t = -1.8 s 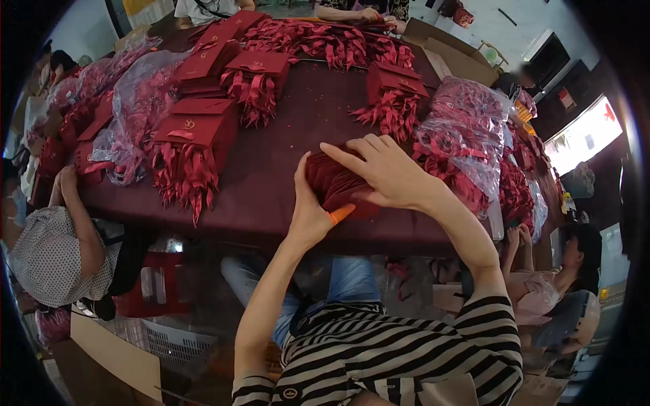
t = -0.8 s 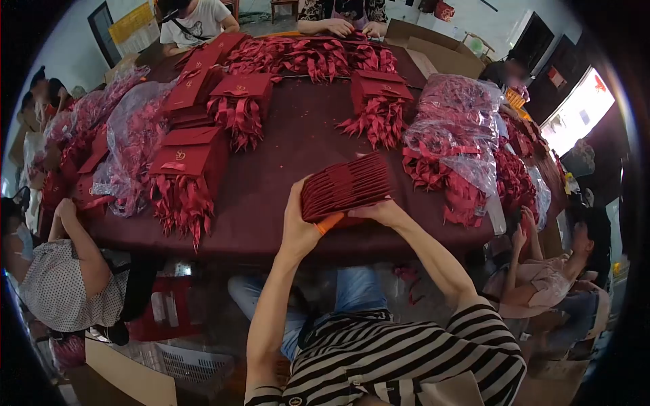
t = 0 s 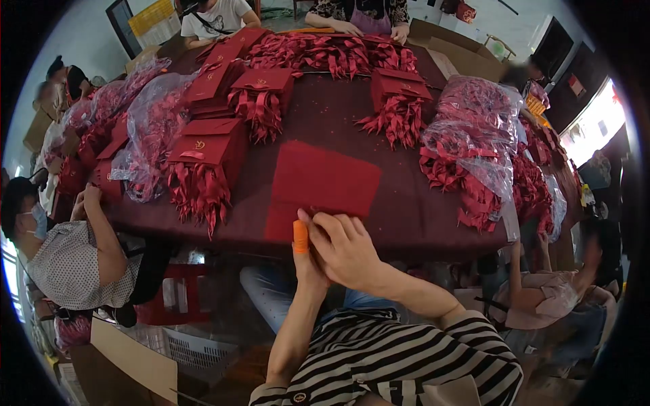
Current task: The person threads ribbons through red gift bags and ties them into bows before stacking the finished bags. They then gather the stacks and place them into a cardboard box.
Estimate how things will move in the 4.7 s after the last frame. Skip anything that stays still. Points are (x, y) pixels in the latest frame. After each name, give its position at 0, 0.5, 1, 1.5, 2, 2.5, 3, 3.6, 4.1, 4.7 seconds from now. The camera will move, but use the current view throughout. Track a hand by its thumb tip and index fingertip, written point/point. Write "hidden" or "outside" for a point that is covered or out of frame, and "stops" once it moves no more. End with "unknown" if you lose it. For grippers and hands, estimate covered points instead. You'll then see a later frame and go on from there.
stack of red gift bags: (321, 191) (297, 218) (271, 236) (254, 255) (249, 266) (249, 267) (241, 273) (229, 280) hidden hidden
left hand: (292, 231)/(309, 212) (265, 230)/(271, 216) (263, 223)/(271, 210) (258, 242)/(272, 232) (253, 253)/(266, 242) (252, 251)/(260, 239) (242, 255)/(254, 240) (226, 255)/(224, 247) (164, 330)/(157, 308) outside
right hand: (321, 245)/(306, 215) (324, 240)/(333, 178) (298, 262)/(293, 205) (275, 260)/(264, 232) (273, 268)/(256, 264) (266, 289)/(256, 265) (268, 289)/(247, 287) (261, 310)/(249, 219) unknown

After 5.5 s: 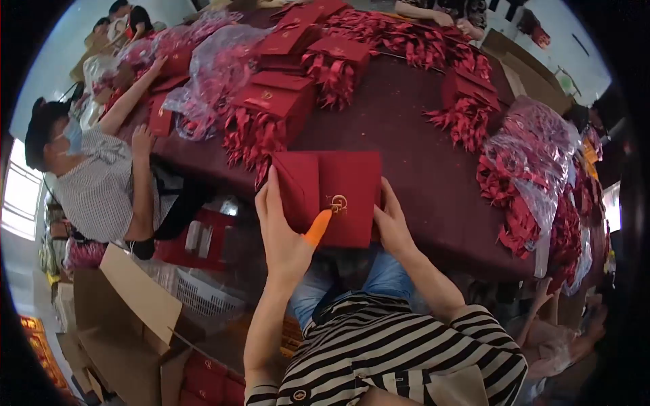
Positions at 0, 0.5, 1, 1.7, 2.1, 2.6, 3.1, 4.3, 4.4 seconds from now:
stack of red gift bags: (350, 193) (422, 167) (421, 192) (420, 119) (409, 71) (408, 75) stops
single red gift bag with gold logo: (320, 199) (378, 192) (405, 189) (413, 114) (412, 67) (413, 67) hidden hidden hidden
left hand: (323, 218)/(272, 169) (368, 207)/(352, 145) (395, 177)/(444, 176) (373, 164)/(386, 143) (342, 211)/(352, 193) (335, 225)/(344, 208) (316, 306)/(320, 291) outside outside
right hand: (362, 199)/(370, 174) (429, 180)/(428, 164) (428, 179)/(424, 163) (429, 137)/(419, 131) (407, 70)/(399, 71) (404, 67)/(401, 91) (358, 91)/(348, 100) (217, 346)/(217, 349) (219, 346)/(220, 348)

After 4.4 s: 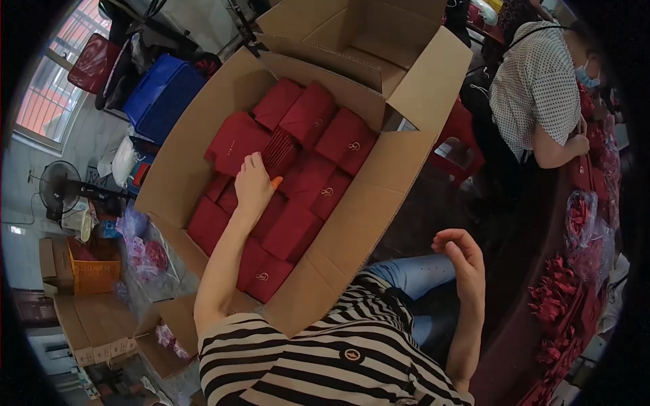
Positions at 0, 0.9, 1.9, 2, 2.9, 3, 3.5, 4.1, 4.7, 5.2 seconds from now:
stack of red gift bags: (278, 155) (369, 162) (488, 388) (488, 394) (510, 371) (507, 372) (502, 374) (503, 370) (503, 369) (495, 385)
left hand: (279, 179)/(259, 156) (336, 191)/(346, 148) (484, 385)/(519, 372) (490, 390)/(526, 371) (519, 358)/(516, 370) (518, 357)/(516, 368) (514, 360)/(514, 365) (513, 359)/(513, 364) (513, 357)/(511, 363) (497, 383)/(528, 364)
right hand: (448, 242)/(439, 236) (454, 279)/(473, 246) (479, 395)/(486, 403) (483, 401)/outside (508, 403)/(517, 404) (507, 402)/(516, 405) outside/(511, 404) (508, 396)/(512, 402) (505, 398)/(513, 400) (489, 380)/(503, 378)

